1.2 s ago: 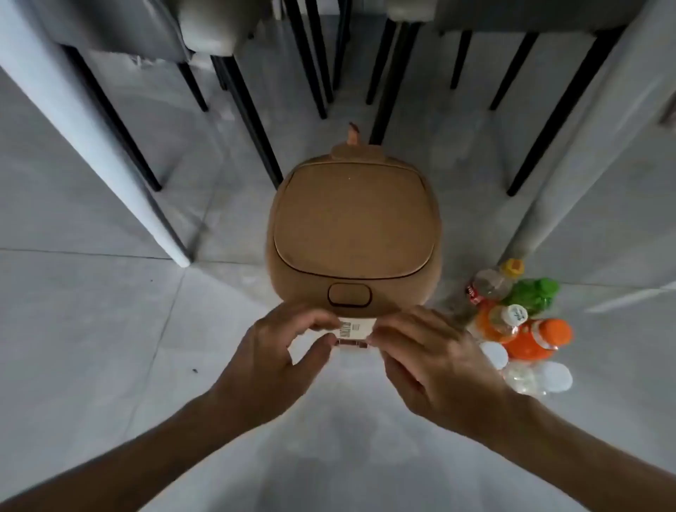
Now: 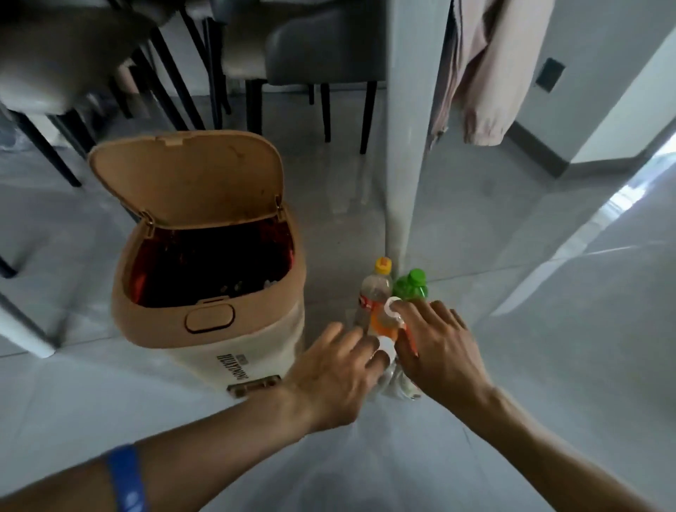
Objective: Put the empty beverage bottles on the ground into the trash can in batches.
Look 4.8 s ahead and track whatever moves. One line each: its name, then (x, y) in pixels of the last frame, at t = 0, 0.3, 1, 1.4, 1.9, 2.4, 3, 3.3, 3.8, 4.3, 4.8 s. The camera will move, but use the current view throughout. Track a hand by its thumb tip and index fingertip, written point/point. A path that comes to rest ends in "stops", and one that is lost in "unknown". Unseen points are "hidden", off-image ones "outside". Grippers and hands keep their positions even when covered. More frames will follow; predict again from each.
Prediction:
clear white-capped bottle with red and green label: (382, 357) (364, 340) (236, 220) (156, 237) (201, 250) (199, 254) stops
clear white-capped bottle with pale label: (407, 385) (407, 385) (346, 215) (237, 232) (247, 245) (256, 263) (259, 248) stops
orange-labelled bottle with white cap: (384, 321) (384, 321) (384, 321) (384, 321) (384, 321) (384, 321) (384, 321) (384, 341) (318, 267) (172, 255) (206, 278)
orange bottle with orange cap: (409, 340) (409, 340) (409, 340) (409, 340) (409, 340) (409, 340) (409, 340) (418, 337) (381, 254) (237, 248) (260, 271)
left hand: (359, 381)/(366, 368) (390, 363)/(407, 320) (235, 167)/(201, 70) (163, 218)/(150, 165) (196, 248)/(203, 237) (190, 254)/(203, 248) (386, 319)/(403, 299) (381, 325)/(389, 324) (335, 200)/(325, 163) (171, 227)/(170, 194) (209, 241)/(216, 228)
right hand: (401, 337)/(395, 315) (426, 366)/(430, 335) (352, 178)/(402, 141) (229, 205)/(239, 167) (248, 245)/(234, 230) (259, 240)/(249, 237) (429, 319)/(425, 286) (427, 325)/(425, 304) (386, 224)/(399, 193) (225, 225)/(228, 199) (255, 238)/(248, 227)

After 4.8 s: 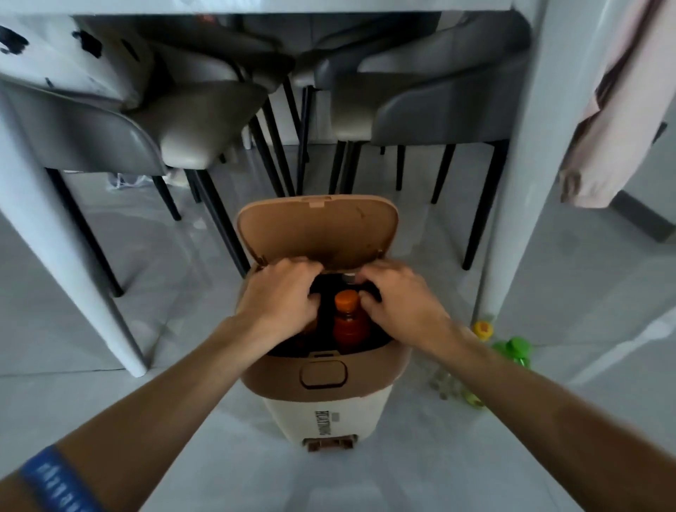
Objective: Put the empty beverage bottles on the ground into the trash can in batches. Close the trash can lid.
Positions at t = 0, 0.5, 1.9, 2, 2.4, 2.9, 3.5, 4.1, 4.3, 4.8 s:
brown trash can lid: (317, 230) (317, 230) (317, 230) (317, 230) (317, 230) (317, 230) (317, 230) (314, 262) (315, 297) (316, 300)
orange-labelled bottle with white cap: (309, 326) (326, 310) (326, 310) (326, 310) (326, 310) (326, 310) (326, 310) (326, 310) hidden hidden
clear cola bottle with yellow cap: (459, 369) (485, 352) (271, 253) (268, 252) (285, 314) (285, 328) (274, 337) (264, 346) hidden hidden
green plastic bottle: (502, 364) (502, 372) (345, 304) (343, 312) (343, 325) (349, 339) (357, 345) (365, 351) hidden hidden
left hand: (320, 291)/(324, 278) (486, 362)/(494, 324) (271, 178)/(265, 146) (268, 177)/(264, 147) (292, 279)/(293, 255) (271, 290)/(270, 298) (293, 313)/(277, 323) (244, 280)/(257, 259) (258, 360)/(267, 330) (265, 375)/(275, 351)
right hand: (362, 292)/(355, 280) (514, 362)/(497, 335) (342, 257)/(352, 239) (334, 274)/(344, 257) (334, 319)/(341, 308) (341, 334)/(352, 335) (358, 282)/(354, 285) (368, 277)/(369, 255) (369, 346)/(371, 319) (360, 364)/(360, 340)

